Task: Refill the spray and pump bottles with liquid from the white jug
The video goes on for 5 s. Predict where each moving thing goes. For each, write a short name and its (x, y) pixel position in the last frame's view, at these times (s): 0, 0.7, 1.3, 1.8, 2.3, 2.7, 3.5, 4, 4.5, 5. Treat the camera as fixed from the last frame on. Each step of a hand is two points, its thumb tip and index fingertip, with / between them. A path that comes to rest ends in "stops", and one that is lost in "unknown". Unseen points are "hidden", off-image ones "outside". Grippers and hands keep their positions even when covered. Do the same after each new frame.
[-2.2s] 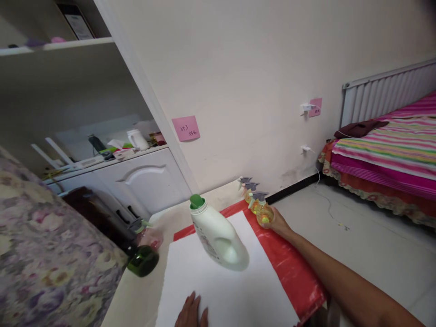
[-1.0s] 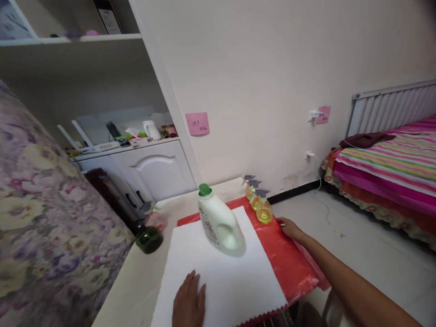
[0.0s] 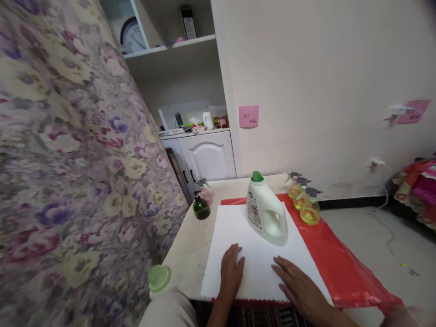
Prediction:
dark green round bottle: (201, 209) (201, 209) (201, 207) (227, 235) (277, 267) (285, 288) (286, 291) stops
black pump head with tube: (198, 194) (198, 194) (197, 194) (222, 219) (272, 241) (276, 248) (275, 252) (271, 254) stops
left hand: (240, 258)/(240, 248) (209, 223)/(199, 215) (207, 205)/(196, 201) (233, 238)/(218, 224) (288, 280)/(266, 249) (273, 261)/(276, 250) (277, 266)/(275, 257) (275, 267)/(270, 257) stops

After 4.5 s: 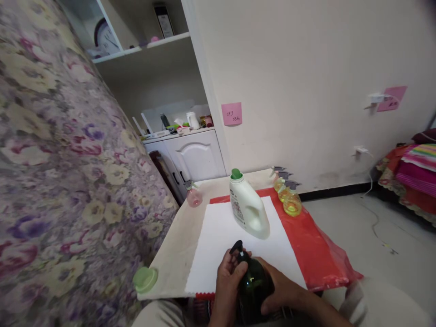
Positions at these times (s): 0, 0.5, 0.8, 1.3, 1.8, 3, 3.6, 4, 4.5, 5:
dark green round bottle: (255, 285) (255, 286) (255, 287) (255, 285) (256, 286) (257, 287) (257, 286) (256, 288) (255, 280) (254, 271)
black pump head with tube: (240, 250) (240, 250) (240, 250) (239, 248) (240, 249) (240, 249) (241, 248) (231, 246) (195, 232) (211, 228)
left hand: (245, 261)/(242, 249) (247, 263)/(243, 252) (243, 263)/(244, 253) (244, 264)/(243, 252) (243, 264)/(245, 251) (251, 260)/(245, 247) (241, 258)/(245, 247) (234, 253)/(231, 243) (198, 237)/(192, 227) (209, 235)/(212, 228)
right hand: (269, 325)/(245, 261) (269, 325)/(245, 260) (271, 326)/(246, 261) outside/(246, 260) (270, 326)/(246, 258) (270, 325)/(247, 257) (273, 325)/(247, 261) (269, 325)/(247, 266) (264, 316)/(249, 259) (259, 303)/(253, 252)

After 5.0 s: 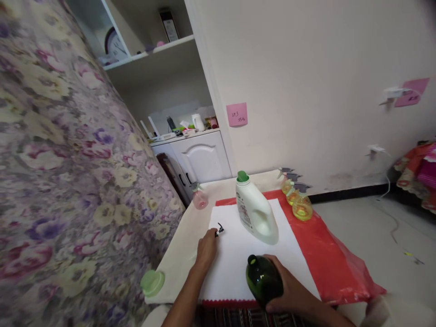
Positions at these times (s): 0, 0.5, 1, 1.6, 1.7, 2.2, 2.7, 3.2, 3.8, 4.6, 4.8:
dark green round bottle: (264, 279) (264, 274) (241, 255) stops
white jug with green spout: (254, 210) (254, 210) (254, 210) (254, 210) (254, 210) (254, 210) (254, 210) (254, 209) (254, 210) (282, 244) (283, 247)
left hand: (216, 238)/(219, 231) (209, 242)/(216, 230) (221, 258)/(225, 248) stops
right hand: (270, 315)/(261, 258) (266, 298)/(262, 253) (236, 273)/(244, 240) (243, 279)/(252, 241) (249, 280)/(255, 245) (251, 279)/(253, 249) (271, 241)/(276, 230) (263, 208)/(263, 215) (265, 205)/(265, 220) (302, 244)/(301, 269) (302, 251)/(303, 274)

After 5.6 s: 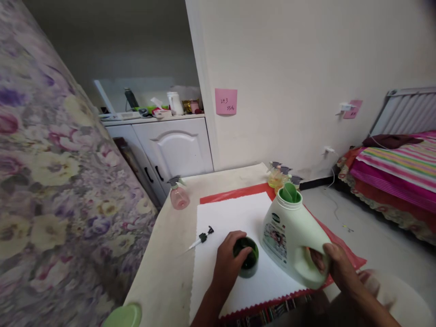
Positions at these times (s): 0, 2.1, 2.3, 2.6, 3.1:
right hand: (322, 242)/(322, 269) (309, 256)/(289, 227) (306, 255)/(287, 226) (306, 255)/(287, 226) (303, 255)/(287, 230)

